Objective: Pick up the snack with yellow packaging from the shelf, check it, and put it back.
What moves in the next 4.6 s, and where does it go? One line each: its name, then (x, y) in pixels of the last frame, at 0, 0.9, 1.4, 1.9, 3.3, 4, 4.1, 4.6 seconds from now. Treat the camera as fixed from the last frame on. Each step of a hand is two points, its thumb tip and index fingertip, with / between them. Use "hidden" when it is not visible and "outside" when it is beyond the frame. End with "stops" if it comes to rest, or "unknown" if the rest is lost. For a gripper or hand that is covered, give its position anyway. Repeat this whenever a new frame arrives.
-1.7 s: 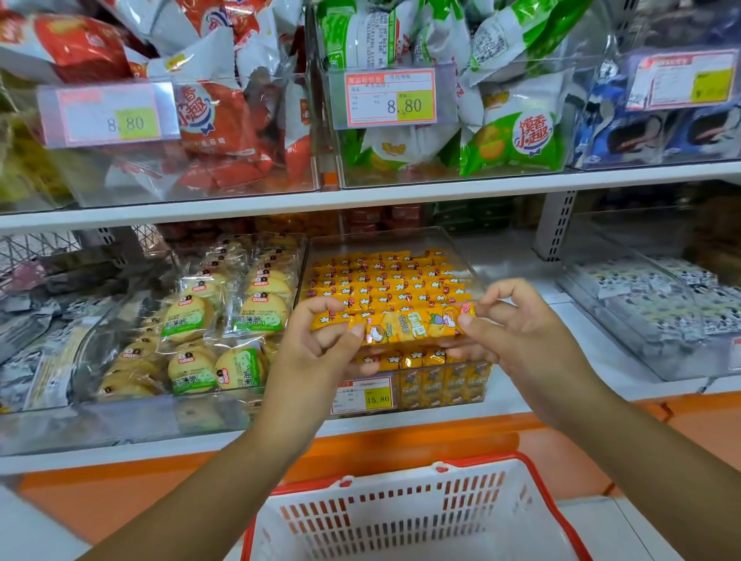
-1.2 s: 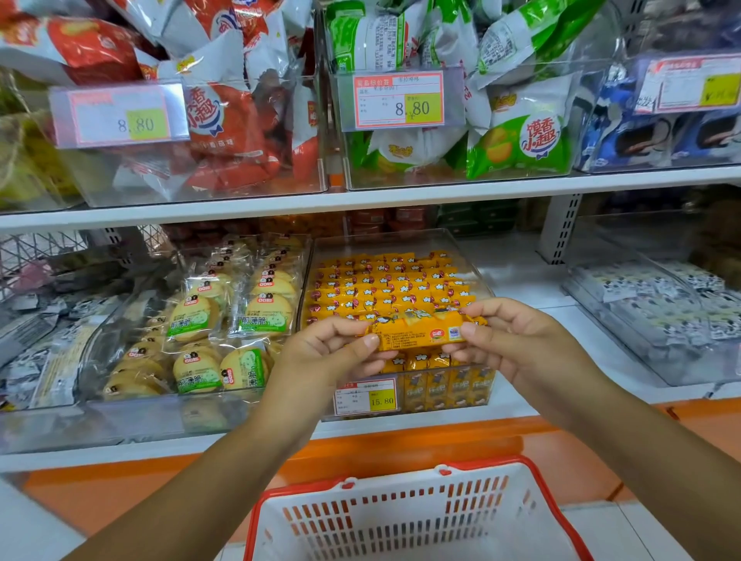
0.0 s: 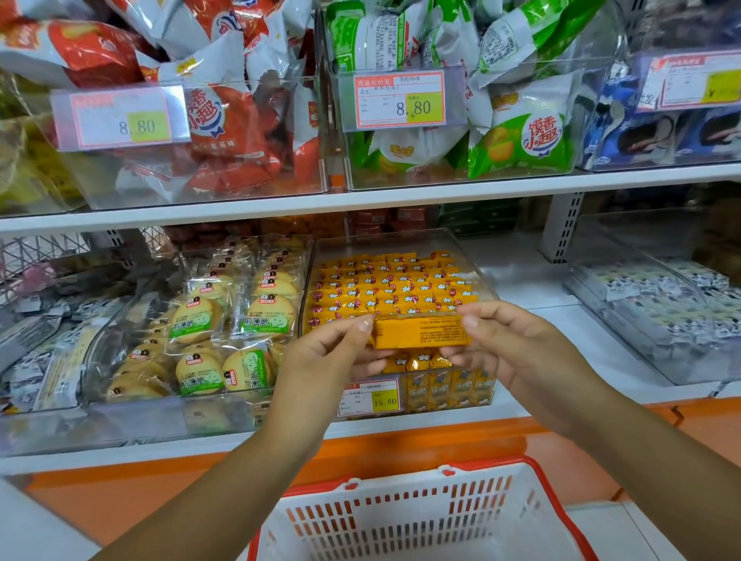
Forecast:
yellow wrapped snack bar: (419, 331) (489, 282) (484, 331) hidden hidden hidden hidden hidden
yellow wrapped snack bar: hidden hidden hidden (466, 337) (436, 309) (431, 316) stops
left hand: (368, 329)/(377, 317) (427, 338)/(429, 311) (455, 374)/(464, 327) (447, 378)/(456, 337) (392, 335)/(397, 303) (378, 307)/(386, 302) (382, 310)/(388, 301) (377, 313)/(383, 302)
right hand: (465, 326)/(449, 315) (506, 278)/(510, 261) (483, 329)/(474, 320) (456, 334)/(452, 332) (484, 307)/(461, 303) (480, 304)/(486, 305) (471, 304)/(468, 301) (476, 316)/(461, 294)

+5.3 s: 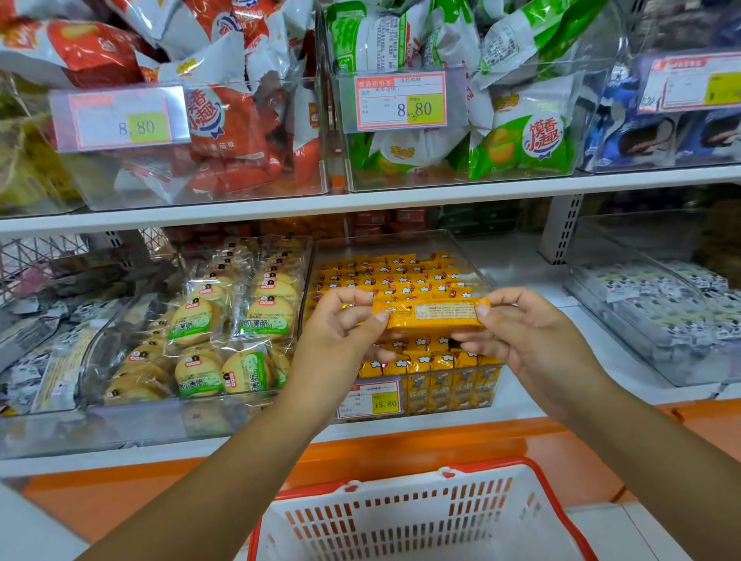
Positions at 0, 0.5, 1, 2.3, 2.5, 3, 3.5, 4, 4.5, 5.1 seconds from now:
yellow wrapped snack bar: (431, 315) (435, 316) (437, 308) (464, 327) (461, 333) hidden hidden hidden hidden hidden
yellow wrapped snack bar: hidden hidden hidden hidden (437, 334) (436, 334) (444, 309) (429, 315) (424, 320) (417, 326)
left hand: (380, 311)/(373, 307) (390, 326)/(388, 310) (393, 337)/(391, 312) (427, 369)/(434, 334) (424, 373)/(430, 338) (419, 371)/(424, 343) (423, 360)/(418, 316) (393, 327)/(395, 309) (373, 326)/(385, 306) (365, 320)/(369, 345)
right hand: (477, 310)/(477, 306) (479, 315)/(464, 295) (480, 311)/(466, 292) (467, 320)/(455, 302) (460, 320)/(451, 308) (428, 331)/(424, 318) (469, 285)/(456, 283) (480, 301)/(474, 299) (475, 320)/(455, 302) (468, 323)/(476, 328)

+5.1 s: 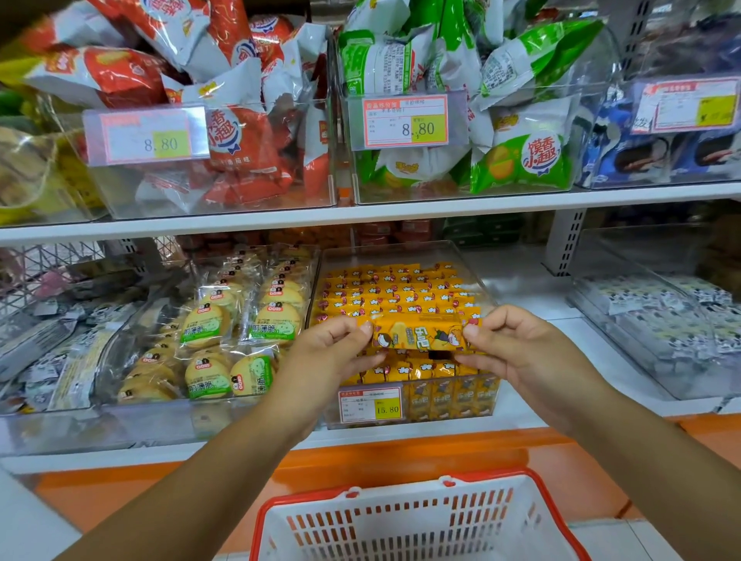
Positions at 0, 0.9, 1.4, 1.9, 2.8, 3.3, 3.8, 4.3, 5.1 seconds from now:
yellow wrapped snack bar: (419, 333) (417, 329) (424, 322) (419, 327) (426, 327) (452, 313) (438, 342) hidden hidden
left hand: (369, 327)/(372, 351) (380, 343)/(376, 326) (378, 344)/(381, 317) (370, 327)/(364, 334) (380, 324)/(390, 346) (414, 375)/(415, 331) (401, 385)/(403, 353) (403, 384)/(403, 347) (379, 343)/(378, 321)
right hand: (468, 331)/(476, 336) (458, 337)/(452, 319) (474, 321)/(450, 305) (465, 322)/(461, 329) (457, 323)/(455, 307) (459, 305)/(462, 290) (435, 336)/(433, 347) (419, 318)/(416, 320) (449, 318)/(444, 318)

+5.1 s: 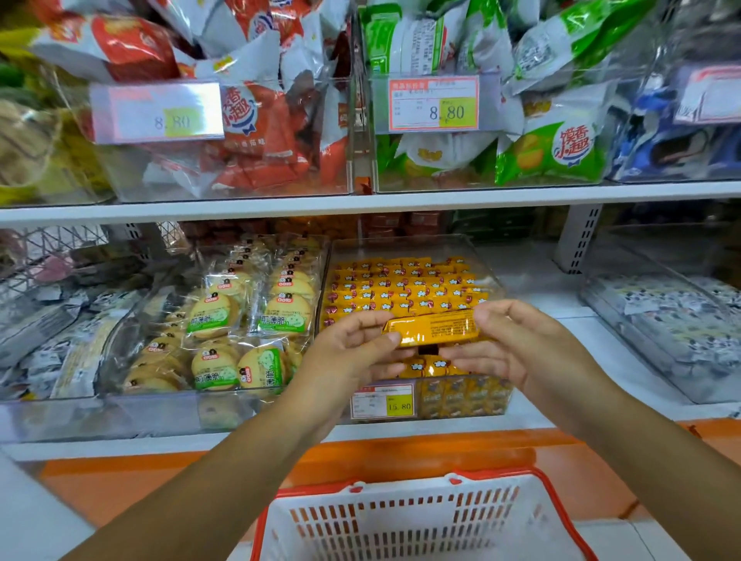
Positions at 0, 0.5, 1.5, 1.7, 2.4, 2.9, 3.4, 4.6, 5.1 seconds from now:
yellow wrapped snack bar: (432, 329) (429, 325) (427, 320) (427, 320) (433, 316) (432, 318) (431, 322) (448, 319) (430, 343)
left hand: (395, 338)/(392, 316) (379, 326)/(392, 308) (374, 314)/(382, 306) (384, 331)/(382, 312) (381, 328)/(376, 320) (380, 318)/(370, 306) (381, 329)/(383, 308) (399, 371)/(399, 348) (392, 379)/(393, 354)
right hand: (471, 315)/(463, 314) (475, 321)/(461, 314) (476, 321)/(467, 317) (473, 333)/(468, 313) (478, 324)/(462, 315) (477, 317)/(486, 305) (473, 327)/(463, 306) (454, 311)/(450, 291) (418, 324)/(412, 323)

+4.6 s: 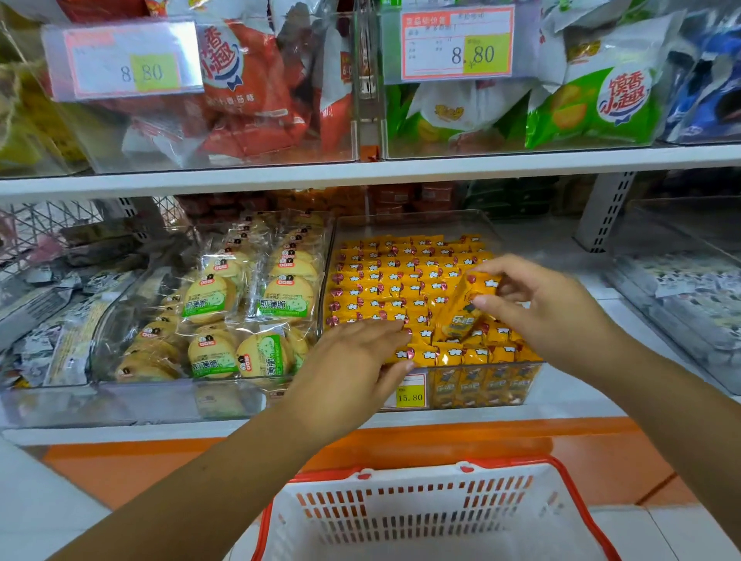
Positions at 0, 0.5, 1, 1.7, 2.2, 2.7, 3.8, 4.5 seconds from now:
yellow wrapped snack bar: (465, 304) (444, 329) hidden hidden hidden hidden hidden hidden
yellow wrapped snack bar: hidden (420, 328) (425, 316) (439, 328) (430, 328) (422, 339) stops
left hand: (410, 361)/(410, 334) (402, 369)/(403, 340) (409, 366)/(407, 321) (401, 346)/(400, 308) (374, 338)/(384, 317) (363, 338)/(354, 354) (364, 346)/(372, 327) (362, 338)/(358, 351)
right hand: (472, 296)/(468, 273) (431, 309)/(423, 307) (437, 288)/(423, 287) (489, 327)/(482, 316) (482, 326)/(458, 316) (479, 329)/(482, 340) (480, 335)/(462, 312) (481, 332)/(483, 340)

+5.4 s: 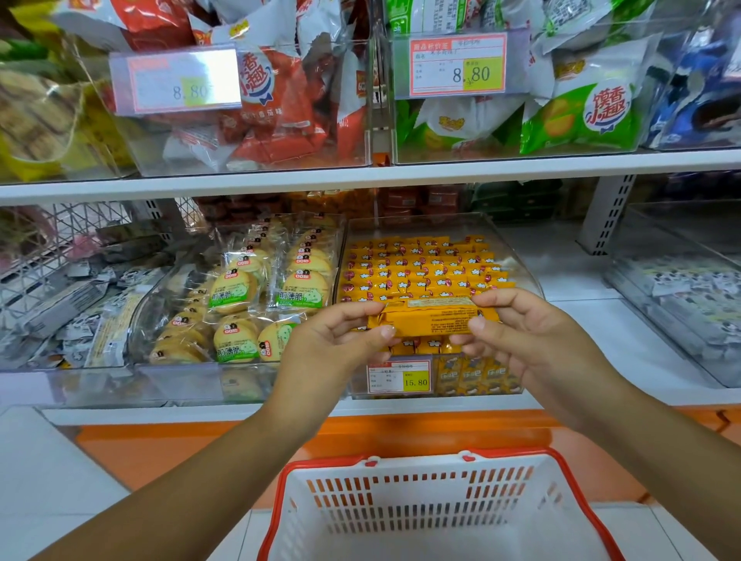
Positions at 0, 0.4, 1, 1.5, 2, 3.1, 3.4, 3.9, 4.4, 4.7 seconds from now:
yellow wrapped snack bar: (432, 317) (432, 318) (448, 319) (447, 285) (435, 300) hidden hidden hidden hidden hidden
yellow wrapped snack bar: hidden hidden hidden hidden (403, 321) (409, 297) (424, 309) (426, 323) (421, 312) (423, 321)
left hand: (386, 331)/(384, 305) (377, 325)/(385, 311) (401, 338)/(399, 354) (413, 371)/(399, 330) (398, 379)/(391, 336) (400, 364)/(391, 302) (392, 331)/(394, 301) (376, 333)/(384, 313) (365, 335)/(374, 302) (370, 323)/(360, 338)
right hand: (473, 323)/(466, 303) (483, 317)/(464, 295) (474, 305)/(468, 299) (448, 276)/(455, 254) (442, 291)/(441, 278) (435, 267)/(425, 266) (481, 290)/(472, 291) (473, 325)/(468, 310) (474, 326)/(458, 300) (478, 315)/(478, 327)

